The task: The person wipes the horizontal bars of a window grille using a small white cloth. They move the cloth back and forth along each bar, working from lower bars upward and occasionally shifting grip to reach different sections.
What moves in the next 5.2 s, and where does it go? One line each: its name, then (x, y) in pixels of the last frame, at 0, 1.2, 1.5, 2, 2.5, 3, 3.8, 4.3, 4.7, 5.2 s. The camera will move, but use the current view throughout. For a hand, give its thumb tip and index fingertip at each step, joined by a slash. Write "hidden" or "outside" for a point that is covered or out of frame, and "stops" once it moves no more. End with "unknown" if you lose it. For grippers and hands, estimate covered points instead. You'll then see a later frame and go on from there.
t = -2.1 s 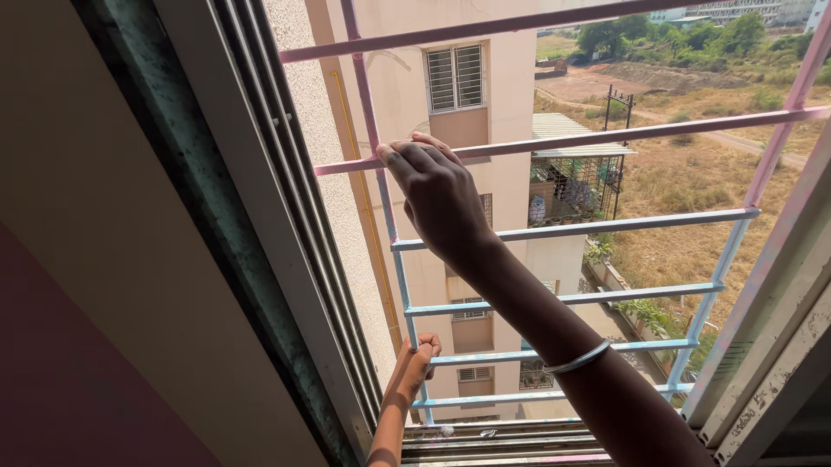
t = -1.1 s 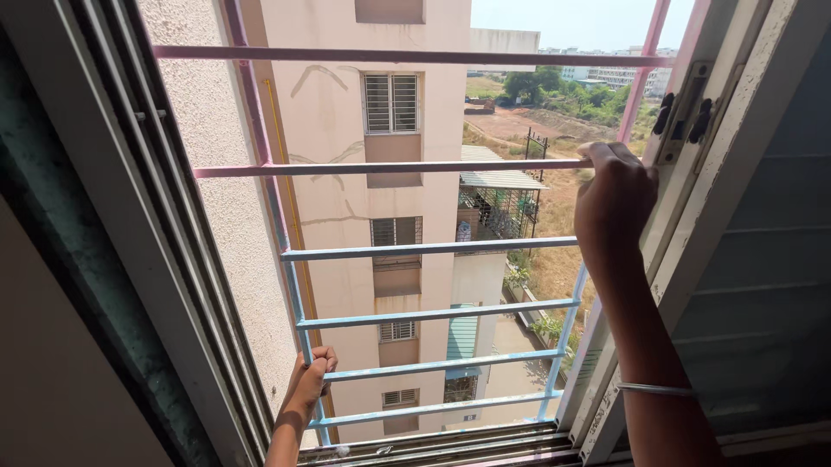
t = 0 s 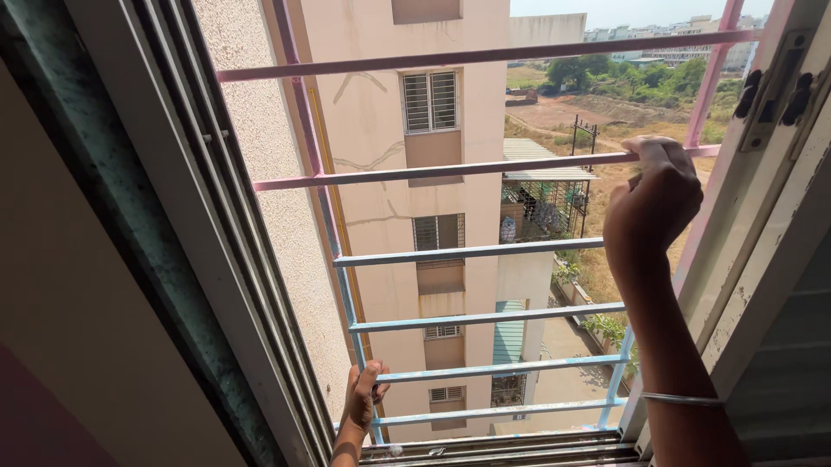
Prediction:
small white cloth: hidden (336, 177) (350, 175) (376, 175) (340, 176) hidden hidden hidden hidden hidden
right hand: (633, 178)/(622, 144) (370, 199)/(346, 150) (386, 185)/(359, 157) (383, 169)/(355, 157) (357, 177)/(336, 161) (339, 185)/(329, 167) (441, 186)/(435, 172) (589, 182)/(574, 154) (653, 169)/(636, 139) (562, 181)/(540, 154)

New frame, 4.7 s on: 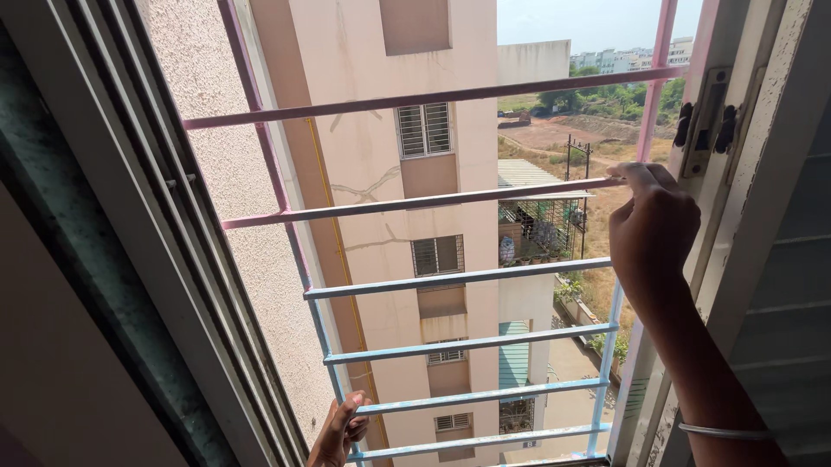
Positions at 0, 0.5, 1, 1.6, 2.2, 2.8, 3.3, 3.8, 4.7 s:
left hand: (365, 380)/(358, 407) (362, 383)/(366, 407) (367, 383)/(370, 399) (368, 385)/(374, 397) (371, 389)/(363, 412) (369, 386)/(368, 410) stops
right hand: (613, 195)/(594, 168) (527, 209)/(504, 185) (451, 212)/(426, 191) (346, 217)/(326, 198) (377, 216)/(360, 196) (499, 229)/(478, 198) (567, 282)/(554, 252) (515, 294)/(492, 264) (369, 303)/(343, 281)

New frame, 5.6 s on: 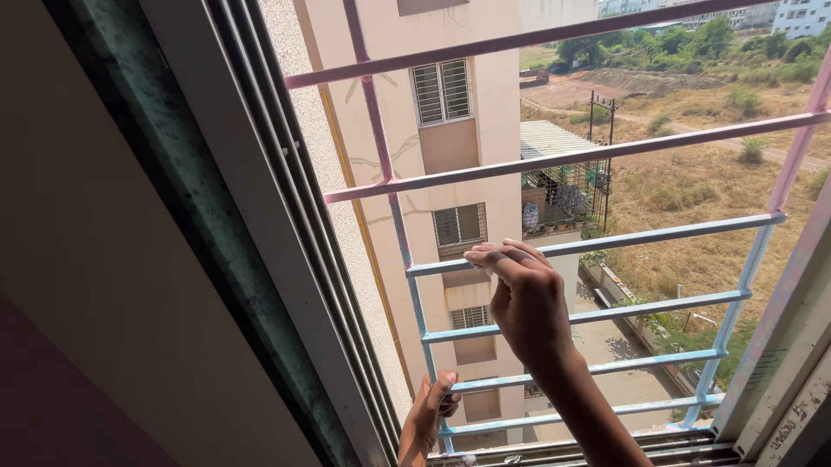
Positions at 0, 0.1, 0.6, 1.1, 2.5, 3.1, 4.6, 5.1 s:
small white cloth: (478, 266) hidden hidden hidden (610, 239) (607, 239) (509, 261) (454, 265)
left hand: (456, 367)/(451, 386) (455, 365)/(449, 383) (447, 367)/(446, 383) (444, 364)/(434, 388) (447, 365)/(443, 389) (453, 367)/(451, 386) (456, 371)/(459, 389) (455, 370)/(457, 376)
right hand: (484, 258)/(454, 251) (457, 266)/(425, 260) (556, 254)/(521, 241) (709, 254)/(698, 217) (636, 253)/(614, 226) (628, 262)/(611, 222) (537, 277)/(514, 247) (488, 263)/(462, 252)

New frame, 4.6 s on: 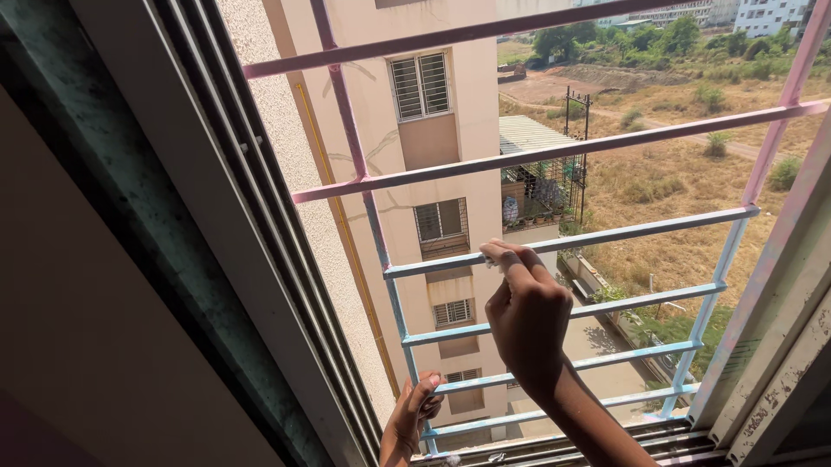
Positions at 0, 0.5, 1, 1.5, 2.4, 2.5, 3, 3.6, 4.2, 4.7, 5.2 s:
small white cloth: (490, 259) (433, 265) (462, 262) (390, 272) (546, 242) (595, 233) (629, 232) (665, 220) (612, 227) (576, 231) (621, 219)
left hand: (437, 371)/(440, 388) (436, 369)/(438, 375) (433, 365)/(433, 376) (432, 364)/(431, 382) (425, 359)/(418, 384) (425, 358)/(415, 383) (419, 361)/(412, 388) (422, 361)/(415, 385) (423, 363)/(423, 383) (426, 365)/(421, 389) (428, 368)/(421, 390)
right hand: (518, 275)/(494, 245) (468, 262)/(441, 252) (462, 258)/(436, 249) (428, 270)/(402, 264) (561, 251)/(539, 227) (604, 244)/(585, 219) (647, 255)/(644, 208) (681, 227)/(661, 207) (635, 220)/(620, 212) (604, 245)/(579, 233) (619, 227)/(604, 224)

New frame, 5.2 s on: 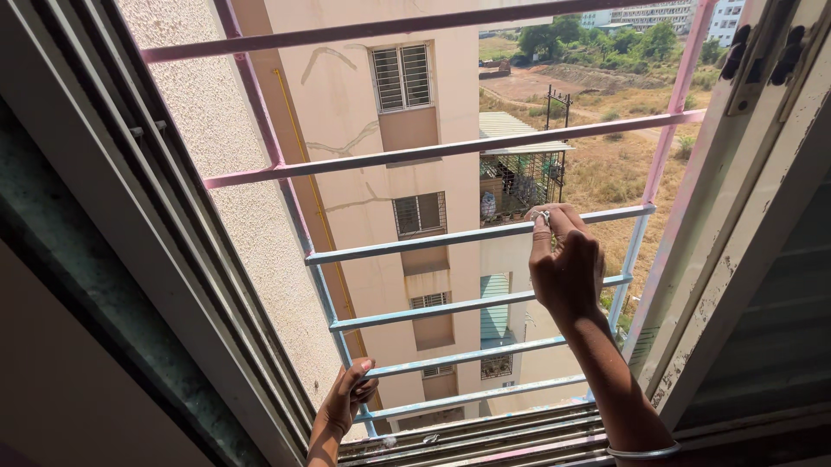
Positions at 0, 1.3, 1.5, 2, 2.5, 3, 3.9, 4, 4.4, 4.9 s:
small white cloth: (541, 217) (491, 226) (488, 228) (347, 257) (368, 248) (502, 229) (542, 216) (598, 204) (606, 204) (523, 225)
right hand: (538, 224)/(528, 221) (501, 227)/(493, 219) (478, 240)/(471, 231) (378, 269)/(368, 248) (388, 263)/(382, 248) (494, 238)/(487, 219) (550, 221)/(539, 215) (576, 216)/(568, 211) (591, 212)/(582, 203) (550, 227)/(536, 214)

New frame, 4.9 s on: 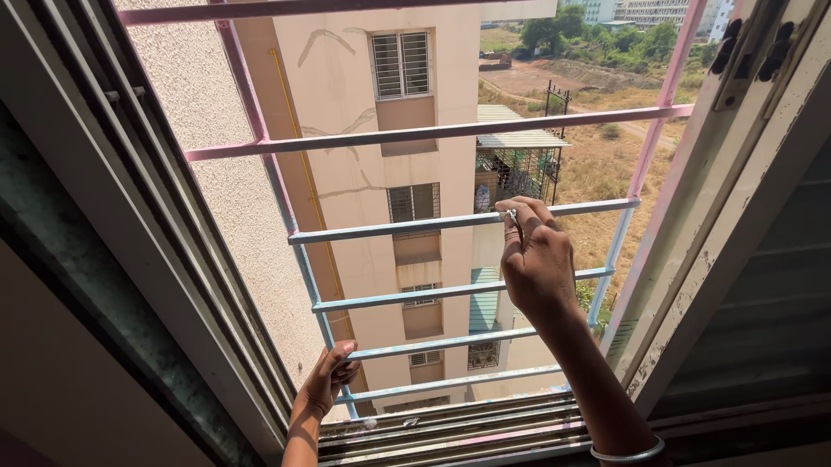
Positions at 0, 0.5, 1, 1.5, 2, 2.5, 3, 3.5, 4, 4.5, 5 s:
small white cloth: (510, 215) (528, 207) (469, 213) (328, 236) (355, 234) (404, 213) (342, 234) (479, 217) (615, 199) (568, 275) (473, 291)
left hand: (350, 340)/(343, 361) (354, 342)/(350, 355) (358, 340)/(350, 358) (382, 353)/(357, 364) (381, 353)/(352, 365) (378, 350)/(351, 360) (365, 354)/(353, 352) stops
right hand: (537, 218)/(524, 205) (528, 215)/(521, 206) (457, 221)/(453, 214) (349, 237)/(347, 216) (376, 244)/(368, 219) (393, 233)/(386, 223) (358, 263)/(357, 246) (513, 217)/(502, 205) (596, 206)/(582, 192) (565, 281)/(556, 264) (509, 295)/(497, 272)

